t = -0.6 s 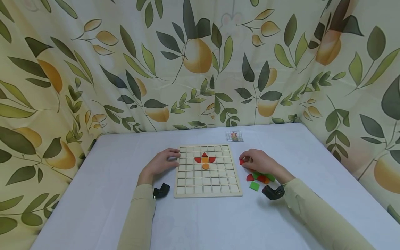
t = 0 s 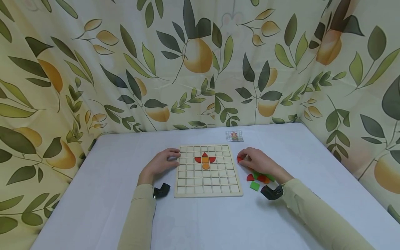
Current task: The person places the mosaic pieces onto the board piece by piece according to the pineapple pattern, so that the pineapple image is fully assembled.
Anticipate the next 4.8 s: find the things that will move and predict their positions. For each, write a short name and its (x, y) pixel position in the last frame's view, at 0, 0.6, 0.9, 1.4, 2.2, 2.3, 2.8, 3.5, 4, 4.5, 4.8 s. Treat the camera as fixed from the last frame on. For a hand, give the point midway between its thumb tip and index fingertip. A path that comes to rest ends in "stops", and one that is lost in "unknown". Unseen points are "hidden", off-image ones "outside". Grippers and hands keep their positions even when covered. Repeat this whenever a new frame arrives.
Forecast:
red quarter-circle mosaic piece: (239, 159) (215, 165) stops
red quarter-circle mosaic piece: (262, 162) (262, 162) (262, 162) (262, 162) (262, 161) (262, 161) (263, 160) (258, 158) (253, 156) (247, 157) (248, 157)
right hand: (244, 161) (220, 166) (219, 166) (218, 166) (237, 159) (247, 158) (266, 162) (262, 159) (258, 156) (256, 155) (255, 157)

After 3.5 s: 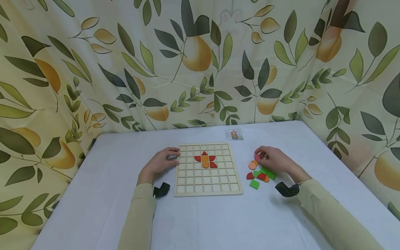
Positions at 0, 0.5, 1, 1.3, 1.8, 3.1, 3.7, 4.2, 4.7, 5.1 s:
red quarter-circle mosaic piece: (258, 157) (253, 154) (247, 155) (247, 156) (246, 158) (242, 157) (242, 156) (240, 157) (239, 158) (236, 154)
right hand: (262, 158) (258, 154) (255, 153) (255, 155) (252, 157) (250, 158) (249, 157) (245, 158) (245, 158) (241, 154)

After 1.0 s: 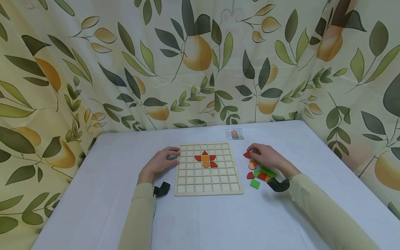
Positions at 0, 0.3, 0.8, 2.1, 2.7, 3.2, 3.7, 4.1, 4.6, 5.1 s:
red quarter-circle mosaic piece: (248, 155) (248, 156) (247, 157) (243, 156) (243, 156) (240, 157) (239, 157) (236, 154) (208, 160) (197, 165)
right hand: (256, 153) (255, 155) (253, 157) (250, 157) (249, 156) (246, 157) (245, 158) (241, 154) (214, 160) (203, 165)

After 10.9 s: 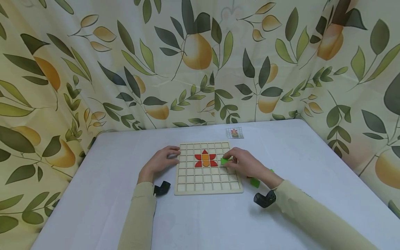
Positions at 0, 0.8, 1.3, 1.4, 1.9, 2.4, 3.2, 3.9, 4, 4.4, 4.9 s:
green square mosaic piece: (224, 161) (206, 171) stops
orange rounded mosaic piece: (253, 161) (253, 161) (253, 161) (253, 161) (253, 161) (253, 161) (253, 161) (246, 157) (244, 158) (235, 158) (222, 165)
right hand: (230, 162) (213, 171) (213, 171) (213, 171) (222, 167) (253, 157) (259, 162) (252, 157) (249, 157) (241, 158) (228, 166)

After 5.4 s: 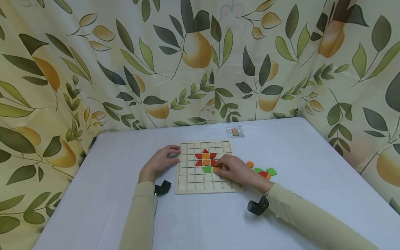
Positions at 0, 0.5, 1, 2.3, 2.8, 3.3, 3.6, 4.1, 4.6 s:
orange rounded mosaic piece: (250, 165) (250, 165) hidden (248, 162) (247, 161) (234, 161) (217, 166) (201, 170) (199, 169)
right hand: (222, 170) (221, 169) (228, 165) (253, 162) (252, 161) (239, 161) (224, 166) (206, 171) (204, 170)

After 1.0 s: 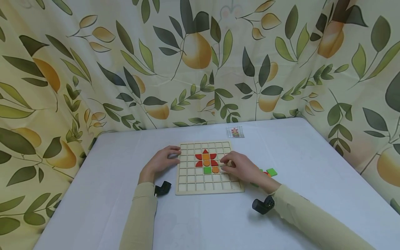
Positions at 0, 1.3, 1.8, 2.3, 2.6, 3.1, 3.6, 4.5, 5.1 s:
orange rounded mosaic piece: hidden (248, 163) (247, 161) (234, 161) (217, 167) (201, 170) stops
right hand: (228, 165) (253, 163) (252, 161) (239, 161) (224, 166) (206, 171) (204, 170) (226, 164) (262, 162)

